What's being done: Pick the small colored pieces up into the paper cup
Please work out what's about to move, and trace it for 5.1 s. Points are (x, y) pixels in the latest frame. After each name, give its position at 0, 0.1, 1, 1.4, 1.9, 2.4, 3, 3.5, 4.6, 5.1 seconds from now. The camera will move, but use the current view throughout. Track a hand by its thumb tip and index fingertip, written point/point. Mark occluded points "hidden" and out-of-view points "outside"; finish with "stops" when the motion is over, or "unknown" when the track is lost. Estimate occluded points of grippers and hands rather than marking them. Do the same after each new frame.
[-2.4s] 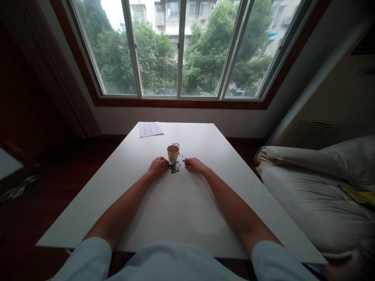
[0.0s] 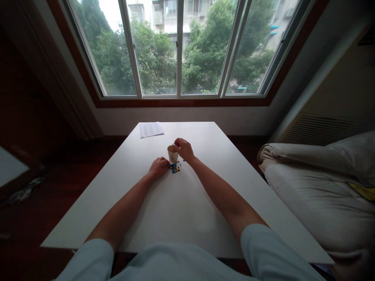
right hand: (177, 146)/(175, 146) (176, 146)/(175, 146) (185, 158)/(182, 153) (182, 159)/(180, 152) (182, 159)/(180, 158) (183, 159)/(181, 160) (183, 160)/(183, 158) (182, 161)/(181, 155) (185, 160)/(182, 160) (183, 159)/(184, 158)

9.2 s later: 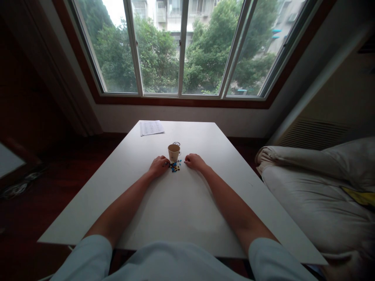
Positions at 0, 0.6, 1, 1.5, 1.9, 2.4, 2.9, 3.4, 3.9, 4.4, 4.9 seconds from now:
small reddish piece: (185, 162) (186, 161) (184, 161) (184, 161) (185, 155) (176, 146) hidden hidden hidden hidden hidden
left hand: (168, 165)/(171, 164) (169, 165)/(171, 164) (169, 165)/(170, 164) (168, 165)/(171, 164) (165, 164)/(170, 162) (165, 163)/(169, 163) (161, 164)/(167, 163) (162, 165)/(167, 164) (163, 166)/(168, 165) stops
right hand: (186, 162)/(186, 162) (187, 162)/(186, 162) (188, 162)/(186, 162) (187, 162)/(186, 161) (187, 155)/(186, 155) (178, 147)/(177, 148) (182, 146)/(180, 146) (195, 153)/(191, 152) stops

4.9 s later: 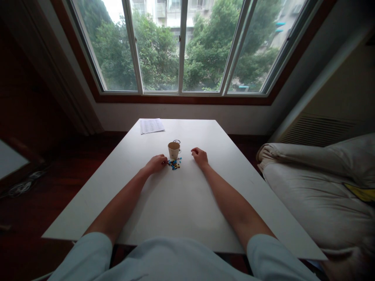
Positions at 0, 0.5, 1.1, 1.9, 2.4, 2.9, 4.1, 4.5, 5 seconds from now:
small dark blue piece: (166, 162) (166, 161) (166, 161) (172, 150) (175, 141) hidden hidden hidden hidden
left hand: (165, 163)/(167, 165) (164, 163)/(168, 163) (164, 162)/(167, 164) (170, 152)/(173, 152) (173, 143)/(176, 142) (171, 145)/(174, 144) (172, 160)/(174, 160) stops
right hand: (194, 153)/(191, 151) (194, 153)/(191, 152) (194, 153)/(191, 152) (194, 152)/(191, 152) (194, 153)/(191, 152) (191, 155)/(189, 155) (204, 172)/(202, 171) (205, 174)/(202, 173) (198, 169)/(197, 170)

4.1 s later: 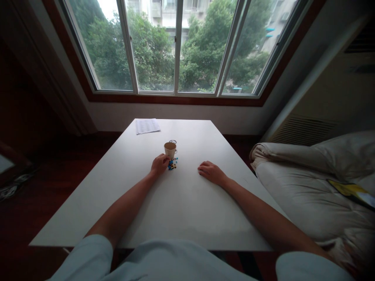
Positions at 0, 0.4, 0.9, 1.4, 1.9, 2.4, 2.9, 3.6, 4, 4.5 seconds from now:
small colored piece: hidden hidden hidden (181, 160) (180, 159) (180, 158) (180, 157) (173, 144) hidden hidden
left hand: (168, 160)/(170, 161) (168, 161)/(170, 161) (167, 160)/(170, 161) (167, 160)/(170, 161) (170, 162)/(172, 163) (176, 168)/(177, 169) (176, 168)/(178, 168) (176, 166)/(176, 167) (174, 166)/(175, 165) (175, 167)/(176, 164)
right hand: (200, 173)/(198, 171) (201, 174)/(198, 174) (194, 170)/(193, 171) (182, 159)/(181, 160) (181, 159)/(181, 161) (182, 159)/(181, 161) (182, 159)/(181, 160) (174, 145)/(172, 147) (168, 145)/(167, 147) (182, 145)/(179, 145)

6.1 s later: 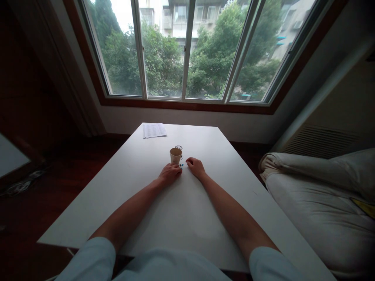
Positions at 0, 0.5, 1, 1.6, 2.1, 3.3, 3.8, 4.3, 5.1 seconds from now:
small yellow piece: (180, 169) (181, 167) (180, 165) (180, 151) hidden hidden hidden hidden hidden
left hand: (180, 173)/(181, 175) (181, 168)/(181, 170) (180, 166)/(181, 167) (177, 152)/(178, 152) (179, 151)/(180, 151) (165, 158)/(167, 157) (169, 160)/(169, 161) (169, 160)/(169, 161) (172, 165)/(168, 168)
right hand: (189, 163)/(186, 162) (189, 163)/(186, 163) (189, 163)/(187, 163) (189, 163)/(187, 163) (189, 163)/(186, 162) (181, 169)/(179, 167) stops

